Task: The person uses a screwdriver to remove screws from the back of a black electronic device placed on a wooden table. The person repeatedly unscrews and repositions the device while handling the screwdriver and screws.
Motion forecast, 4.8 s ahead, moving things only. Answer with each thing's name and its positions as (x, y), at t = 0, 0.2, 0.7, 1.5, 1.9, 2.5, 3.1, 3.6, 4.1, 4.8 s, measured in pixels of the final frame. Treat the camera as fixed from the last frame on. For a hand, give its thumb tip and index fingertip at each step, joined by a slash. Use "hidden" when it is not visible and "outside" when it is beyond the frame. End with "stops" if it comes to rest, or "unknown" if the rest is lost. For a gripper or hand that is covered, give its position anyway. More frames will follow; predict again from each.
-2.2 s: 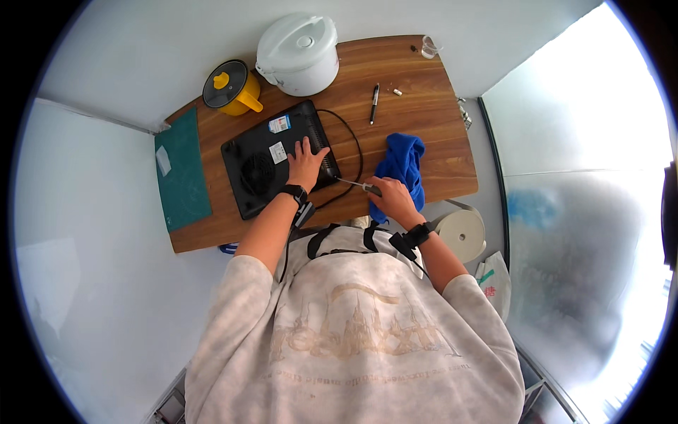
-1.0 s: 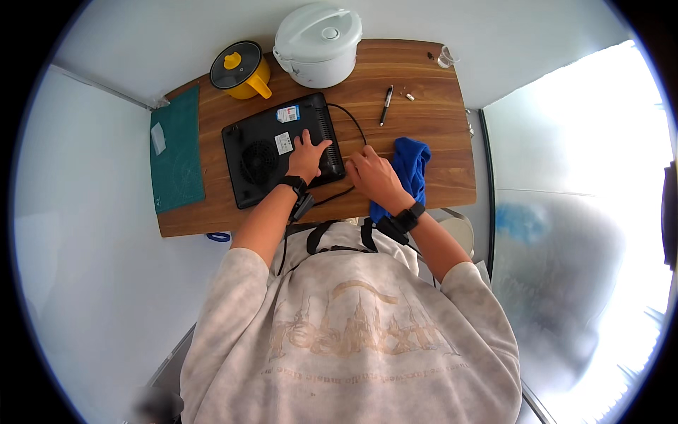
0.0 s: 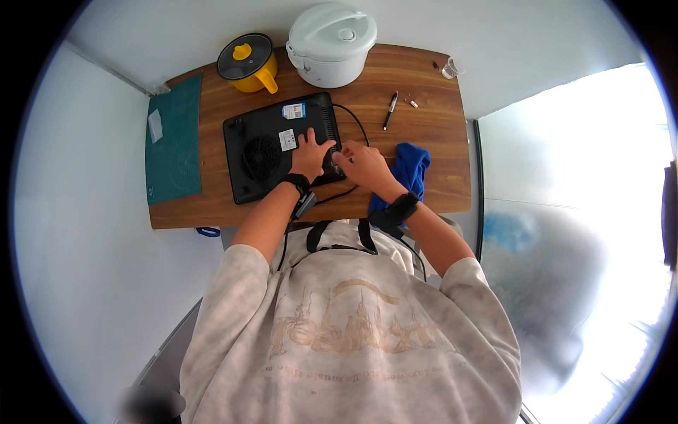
screwdriver with gray and white handle: (338, 161) (341, 161) (349, 162) (346, 168) (372, 182) (369, 183) (368, 184) (366, 185) (366, 185) (357, 177)
right hand: (336, 156)/(345, 157) (342, 153)/(353, 157) (345, 162)/(351, 148) (348, 169)/(350, 159) (380, 178)/(384, 180) (380, 179)/(382, 184) (380, 180)/(380, 186) (380, 181)/(379, 187) (377, 182)/(378, 188) (357, 178)/(366, 166)

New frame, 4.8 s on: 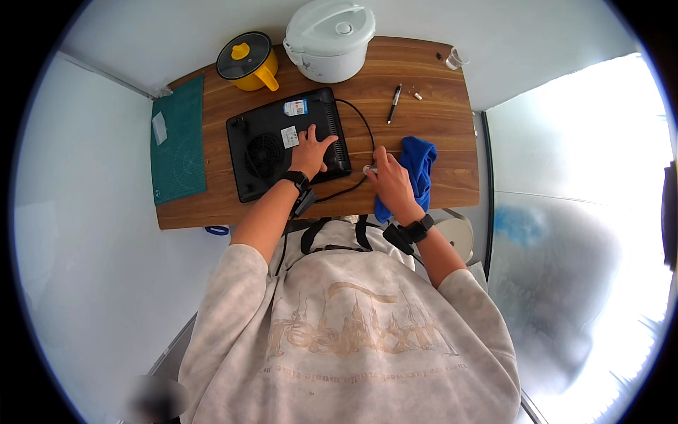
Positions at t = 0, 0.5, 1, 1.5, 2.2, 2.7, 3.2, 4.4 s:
right hand: (368, 171)/(377, 158) (357, 174)/(361, 161) (384, 172)/(394, 181) (384, 174)/(392, 182) (380, 175)/(388, 181) (369, 174)/(380, 179) (359, 167)/(367, 160) (334, 172)/(330, 157)

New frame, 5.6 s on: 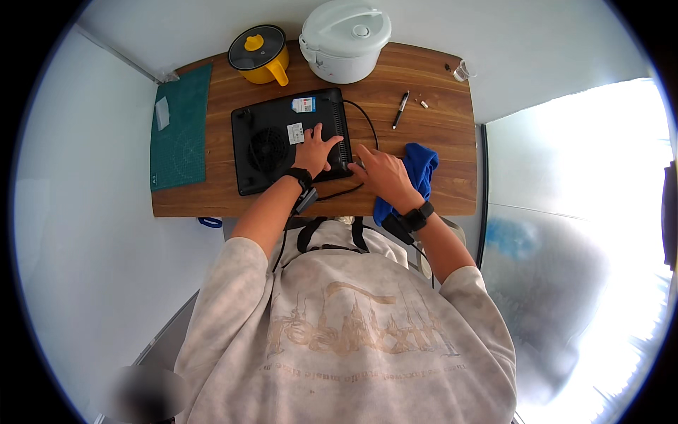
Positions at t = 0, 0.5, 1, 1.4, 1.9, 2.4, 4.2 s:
screwdriver with gray and white handle: (358, 162) (362, 166) (375, 168) (378, 171) (378, 172) (378, 172) (361, 164)
right hand: (356, 169)/(362, 157) (365, 171)/(363, 157) (379, 164)/(389, 159) (385, 165)/(394, 168) (387, 165)/(395, 168) (386, 168)/(395, 170) (359, 166)/(362, 154)

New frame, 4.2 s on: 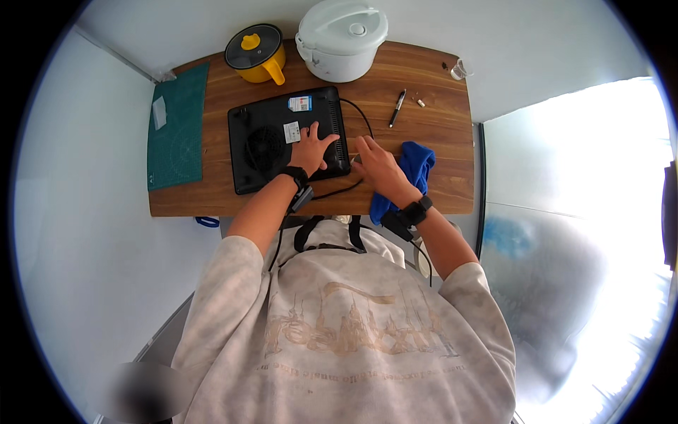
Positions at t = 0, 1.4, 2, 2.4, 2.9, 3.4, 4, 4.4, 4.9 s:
screwdriver with gray and white handle: (356, 160) (383, 187) (380, 176) (375, 176) (375, 175) (374, 175) (369, 170) (366, 163) (358, 162)
left hand: (319, 166)/(336, 136) (330, 174)/(341, 163) stops
right hand: (354, 163)/(357, 150) (389, 187)/(398, 184) (389, 179)/(396, 176) (385, 178)/(391, 176) (383, 176)/(391, 175) (383, 176)/(391, 175) (372, 170)/(384, 167) (364, 163)/(377, 159) (361, 163)/(363, 148)

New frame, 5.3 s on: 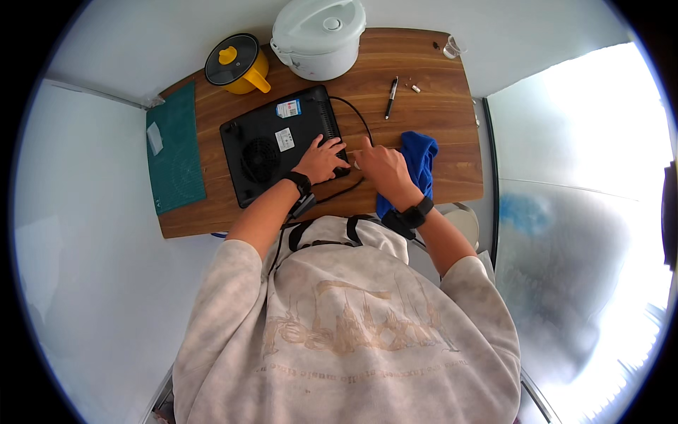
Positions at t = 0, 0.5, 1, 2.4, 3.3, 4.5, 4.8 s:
screwdriver with gray and white handle: (357, 164) (346, 160) (368, 175) (375, 189) stops
left hand: (331, 178)/(347, 166) (329, 178)/(340, 161) (333, 177)/(346, 164) (328, 180)/(342, 152) (328, 180)/(343, 154) (330, 183)/(346, 161) (331, 180)/(345, 162)
right hand: (360, 163)/(366, 151) (344, 167)/(345, 149) (371, 177)/(377, 171) (383, 200)/(383, 187) (384, 190)/(384, 182) stops

